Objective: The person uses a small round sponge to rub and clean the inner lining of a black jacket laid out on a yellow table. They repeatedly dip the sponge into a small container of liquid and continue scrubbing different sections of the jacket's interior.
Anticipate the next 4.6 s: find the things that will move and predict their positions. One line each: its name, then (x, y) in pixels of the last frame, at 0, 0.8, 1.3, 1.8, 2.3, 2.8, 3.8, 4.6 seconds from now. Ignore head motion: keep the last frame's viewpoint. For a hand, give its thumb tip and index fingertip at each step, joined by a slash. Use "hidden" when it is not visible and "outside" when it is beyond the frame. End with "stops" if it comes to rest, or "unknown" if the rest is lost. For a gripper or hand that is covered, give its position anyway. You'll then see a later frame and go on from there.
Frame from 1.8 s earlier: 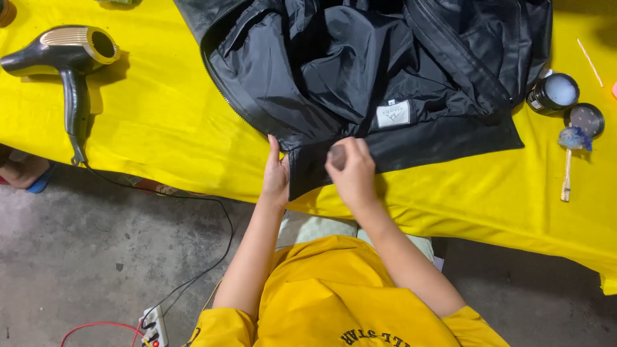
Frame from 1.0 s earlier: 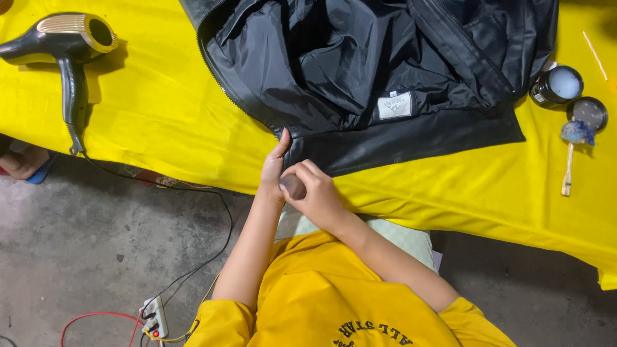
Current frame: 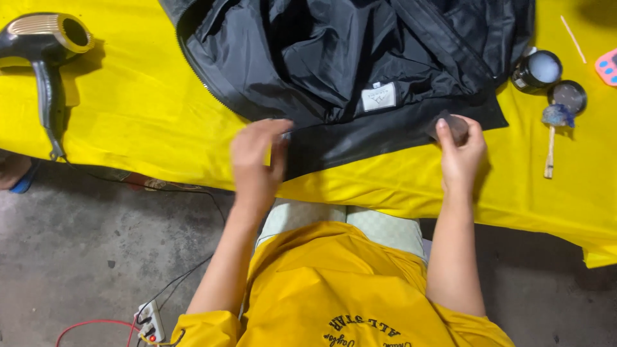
small round brown sponge: (452, 130) (578, 57) (401, 68) (408, 21) (419, 4) (467, 57) (551, 64) (559, 69)
black leather jacket: (342, 48) (342, 48) (345, 49) (347, 36) (348, 27) (352, 40) stops
left hand: (282, 140)/(290, 127) (321, 156)/(329, 130) (351, 137)/(359, 108) (356, 116)/(362, 90) (357, 56)/(365, 35) (375, 138)/(383, 96) (451, 138)/(460, 106) (347, 174)/(342, 139)
right hand: (438, 124)/(451, 119) (567, 60)/(584, 49) (398, 70)/(398, 52) (403, 19)/(411, 20) outside/(421, 5) (456, 55)/(458, 48) (555, 68)/(551, 57) (548, 75)/(560, 62)

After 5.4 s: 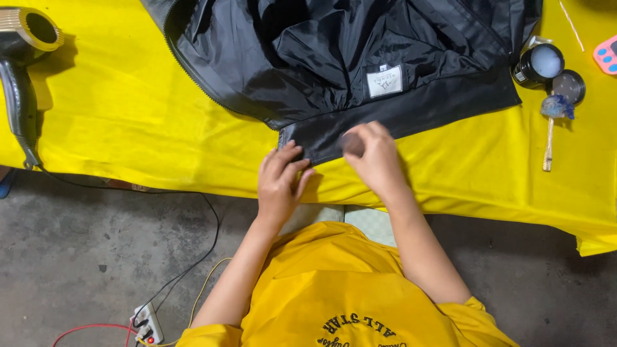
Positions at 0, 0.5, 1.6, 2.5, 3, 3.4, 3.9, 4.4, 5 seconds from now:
small round brown sponge: (352, 145) (365, 142) (347, 147) (342, 140) (353, 133) (351, 126) (351, 118) (338, 118) (329, 119)
black leather jacket: (347, 40) (348, 39) (341, 29) (341, 22) (346, 23) (342, 21) stops
left hand: (314, 170)/(307, 163) (306, 148)/(281, 141) (305, 151)/(292, 129) (299, 148)/(290, 130) (305, 150)/(289, 126) (293, 129)/(262, 119) (285, 132)/(246, 113) stops
right hand: (347, 156)/(348, 136) (357, 150)/(366, 133) (339, 154)/(347, 137) (332, 149)/(343, 130) (344, 141)/(354, 126) (339, 133)/(349, 119) (339, 124)/(352, 108) (326, 123)/(336, 110) (318, 125)/(327, 110)

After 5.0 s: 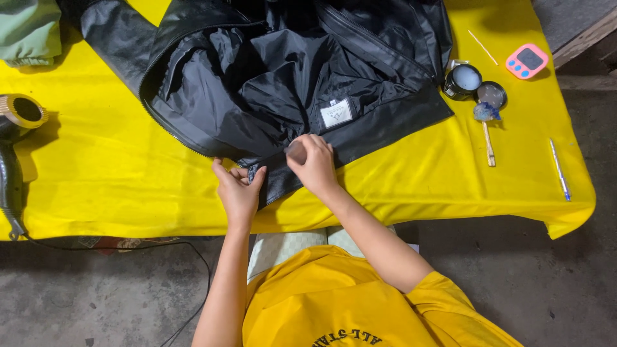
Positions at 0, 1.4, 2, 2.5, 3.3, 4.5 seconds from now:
small round brown sponge: (296, 152) (311, 151) (309, 143) (308, 144) (315, 146) (291, 185)
left hand: (259, 170)/(221, 157) (292, 178)/(283, 147) (292, 178)/(278, 143) (292, 179)/(277, 143) (292, 179)/(277, 143) (272, 200)/(255, 144)
right hand: (287, 159)/(293, 145) (305, 164)/(304, 148) (304, 156)/(301, 138) (301, 157)/(299, 140) (310, 163)/(306, 145) (291, 198)/(283, 179)

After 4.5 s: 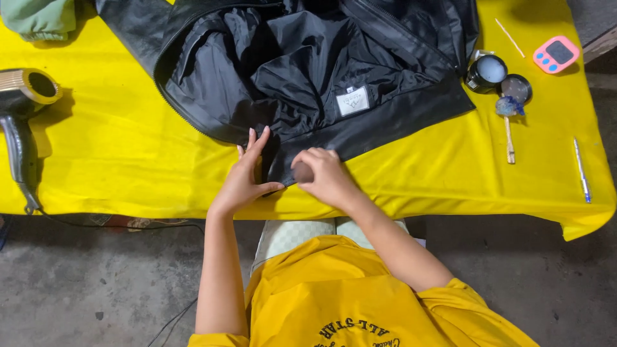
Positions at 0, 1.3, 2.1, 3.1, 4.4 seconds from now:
small round brown sponge: (303, 173) (341, 125) (278, 168) (277, 185) (328, 167)
left hand: (283, 187)/(269, 129) (285, 187)/(268, 127) (254, 162)/(254, 150) (272, 184)/(259, 136) (274, 192)/(260, 145)
right hand: (302, 186)/(295, 166) (332, 133)/(336, 115) (277, 184)/(269, 161) (274, 196)/(266, 175) (331, 182)/(323, 163)

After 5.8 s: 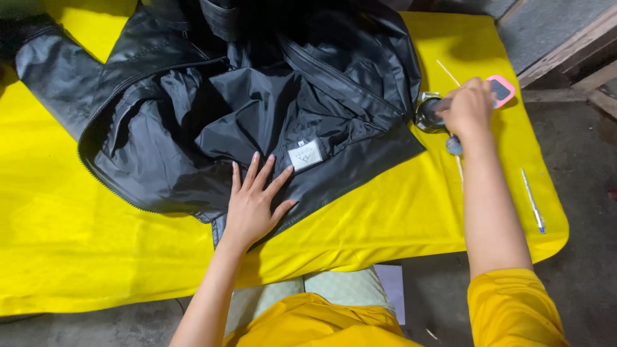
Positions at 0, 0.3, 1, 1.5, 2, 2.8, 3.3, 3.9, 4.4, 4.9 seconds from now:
small round brown sponge: (443, 106) (442, 106) (301, 182) (291, 183) (284, 186) (295, 187) (292, 178) (283, 179) (311, 178) (316, 176)
left hand: (296, 200)/(294, 168) (294, 197)/(292, 169) (269, 217)/(258, 179) (268, 222)/(266, 192) (267, 222)/(265, 195) (281, 211)/(279, 169) (281, 215)/(280, 166) (281, 215)/(281, 166) (268, 221)/(259, 178) (268, 217)/(257, 173)
right hand: (444, 112)/(444, 106) (446, 111)/(446, 100) (290, 189)/(301, 173) (284, 191)/(294, 174) (278, 195)/(283, 175) (285, 195)/(297, 177) (279, 186)/(294, 172) (275, 190)/(286, 172) (300, 186)/(315, 171) (304, 184)/(318, 169)

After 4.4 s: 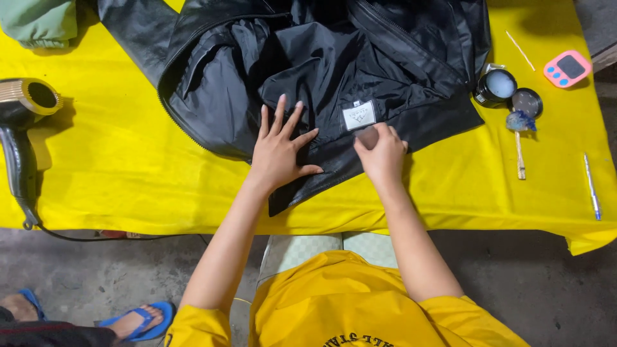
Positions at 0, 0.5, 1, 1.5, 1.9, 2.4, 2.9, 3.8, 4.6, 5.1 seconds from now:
small round brown sponge: (366, 138) (374, 134) (350, 172) (357, 175) (354, 174) (376, 148) (349, 167) (539, 103) (504, 81) (433, 119)
left hand: (323, 173)/(317, 132) (323, 170)/(316, 128) (336, 185)/(340, 137) (334, 192)/(338, 135) (334, 192)/(337, 136) (334, 192)/(337, 135) (334, 193)/(336, 135) (357, 158)/(364, 137) (362, 158)/(365, 131) (353, 164)/(356, 127)
right hand: (355, 144)/(371, 131) (361, 140)/(376, 128) (342, 185)/(345, 160) (346, 185)/(355, 166) (347, 185)/(355, 165) (366, 158)/(378, 141) (339, 182)/(344, 159) (524, 105)/(558, 94) (497, 84)/(510, 74) (422, 130)/(435, 110)

